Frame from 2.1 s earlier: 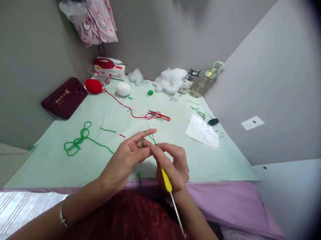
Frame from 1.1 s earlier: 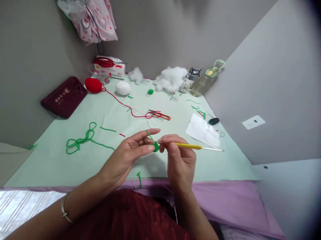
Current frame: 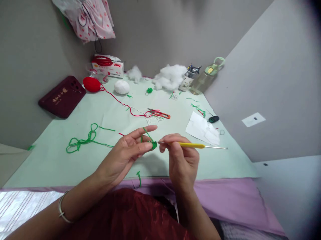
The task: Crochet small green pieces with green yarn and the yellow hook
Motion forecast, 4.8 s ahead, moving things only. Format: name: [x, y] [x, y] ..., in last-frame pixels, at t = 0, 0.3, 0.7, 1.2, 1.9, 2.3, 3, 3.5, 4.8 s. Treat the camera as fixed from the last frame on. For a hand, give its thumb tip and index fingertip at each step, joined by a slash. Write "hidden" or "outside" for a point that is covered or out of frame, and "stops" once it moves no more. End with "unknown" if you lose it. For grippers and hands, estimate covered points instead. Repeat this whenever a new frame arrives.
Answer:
yellow crochet hook: [191, 145] [168, 170] [186, 144] [189, 160] [178, 170] [170, 169] [188, 140] [164, 178] [191, 150]
right hand: [173, 142]/[164, 142] [160, 149]/[153, 144] [168, 139]/[161, 140] [165, 151]/[157, 148] [163, 150]/[156, 145] [160, 149]/[154, 142] [177, 139]/[168, 141] [156, 153]/[150, 147] [170, 146]/[161, 143]

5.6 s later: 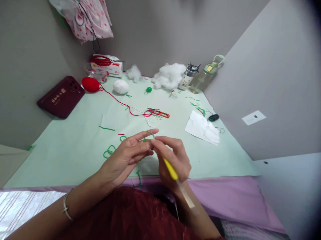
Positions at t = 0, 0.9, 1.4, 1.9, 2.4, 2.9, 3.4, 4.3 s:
yellow crochet hook: [171, 170] [163, 175] [196, 151] [166, 173] [187, 141] [193, 152] [171, 177] [187, 141]
left hand: [156, 140]/[157, 129] [153, 146]/[151, 126] [150, 139]/[151, 128] [155, 141]/[156, 129] [154, 143]/[156, 131] [151, 143]/[152, 129] [156, 145]/[155, 128] [152, 142]/[153, 129]
right hand: [159, 149]/[154, 142] [153, 154]/[147, 148] [177, 145]/[170, 143] [158, 150]/[150, 146] [170, 139]/[162, 140] [172, 145]/[162, 144] [159, 152]/[151, 148] [171, 139]/[164, 140]

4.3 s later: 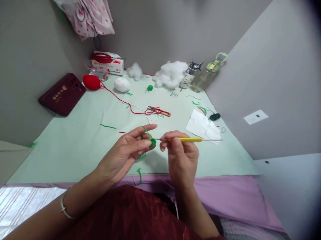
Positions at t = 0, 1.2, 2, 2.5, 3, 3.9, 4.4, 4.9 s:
yellow crochet hook: [189, 139] [195, 151] [189, 146] [198, 154] [195, 146] [179, 170] [192, 139] [197, 144]
left hand: [154, 140]/[155, 126] [154, 138]/[156, 127] [157, 141]/[157, 127] [157, 141]/[156, 125] [151, 143]/[153, 125] [160, 139]/[156, 120] [155, 138]/[156, 122] [152, 139]/[154, 122]
right hand: [173, 137]/[166, 138] [174, 144]/[165, 141] [170, 141]/[162, 140] [179, 145]/[170, 143] [176, 143]/[165, 142] [161, 146]/[154, 141] [171, 136]/[164, 135] [174, 140]/[165, 140]

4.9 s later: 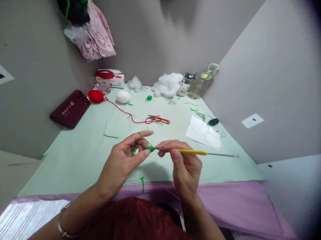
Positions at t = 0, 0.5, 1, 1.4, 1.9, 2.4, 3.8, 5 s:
yellow crochet hook: [191, 151] [173, 184] [190, 154] [187, 153] [192, 153] [181, 150] [164, 182] [184, 153]
small green crochet piece with trailing yarn: [150, 149] [157, 150] [155, 150] [156, 152] [152, 146] [157, 153] [149, 152] [154, 150]
left hand: [152, 148]/[153, 132] [157, 150]/[155, 134] [156, 150]/[155, 130] [158, 148]/[159, 135] [155, 144]/[154, 131] [157, 150]/[157, 135] [152, 153]/[152, 133] [155, 149]/[156, 134]
right hand: [171, 148]/[163, 148] [161, 159]/[153, 155] [171, 148]/[163, 149] [172, 146]/[164, 146] [170, 147]/[162, 145] [166, 146]/[161, 147] [156, 161]/[148, 154] [165, 149]/[159, 147]

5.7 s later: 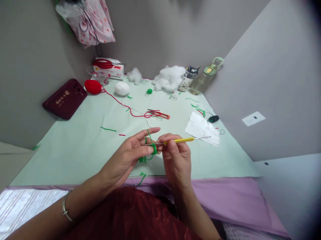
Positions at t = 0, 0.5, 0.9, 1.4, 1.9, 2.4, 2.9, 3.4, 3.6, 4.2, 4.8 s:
yellow crochet hook: [181, 141] [180, 138] [180, 139] [184, 138] [175, 172] [184, 149] [190, 143] [179, 147] [184, 143] [178, 144] [189, 147]
small green crochet piece with trailing yarn: [153, 149] [154, 150] [153, 146] [152, 146] [151, 144] [155, 147] [151, 143] [152, 148] [149, 149] [156, 151] [154, 148]
left hand: [157, 147]/[160, 129] [156, 147]/[159, 132] [157, 147]/[155, 129] [151, 145]/[154, 131] [151, 145]/[152, 129] [156, 146]/[160, 133] [153, 140]/[154, 130] [155, 145]/[159, 130] [151, 146]/[159, 133] [158, 149]/[158, 131] [157, 146]/[157, 140]
right hand: [169, 139]/[161, 142] [173, 136]/[166, 141] [170, 138]/[164, 140] [175, 136]/[168, 140] [157, 154]/[151, 149] [168, 142]/[161, 142] [173, 140]/[168, 141] [163, 143]/[156, 144] [172, 140]/[164, 143] [164, 145]/[158, 145] [171, 141]/[166, 141]

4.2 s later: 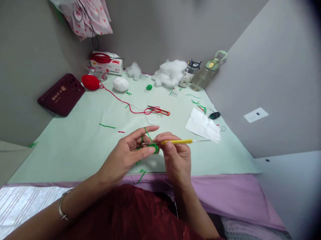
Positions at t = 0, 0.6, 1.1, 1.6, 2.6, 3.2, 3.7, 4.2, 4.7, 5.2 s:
yellow crochet hook: [179, 141] [190, 144] [192, 144] [191, 145] [186, 150] [195, 145] [193, 146] [191, 148] [185, 147] [191, 141]
left hand: [157, 147]/[158, 128] [156, 143]/[157, 137] [155, 142]/[153, 140] [156, 143]/[153, 142] [157, 146]/[155, 124] [154, 142]/[153, 140] [156, 143]/[153, 141] [157, 143]/[154, 142] [157, 146]/[156, 124] [154, 145]/[155, 127]
right hand: [164, 143]/[157, 142] [171, 138]/[166, 138] [174, 141]/[168, 140] [171, 142]/[166, 141] [165, 144]/[160, 144] [177, 140]/[171, 140] [173, 141]/[168, 141] [170, 142]/[164, 142] [166, 143]/[162, 142] [175, 140]/[167, 141]

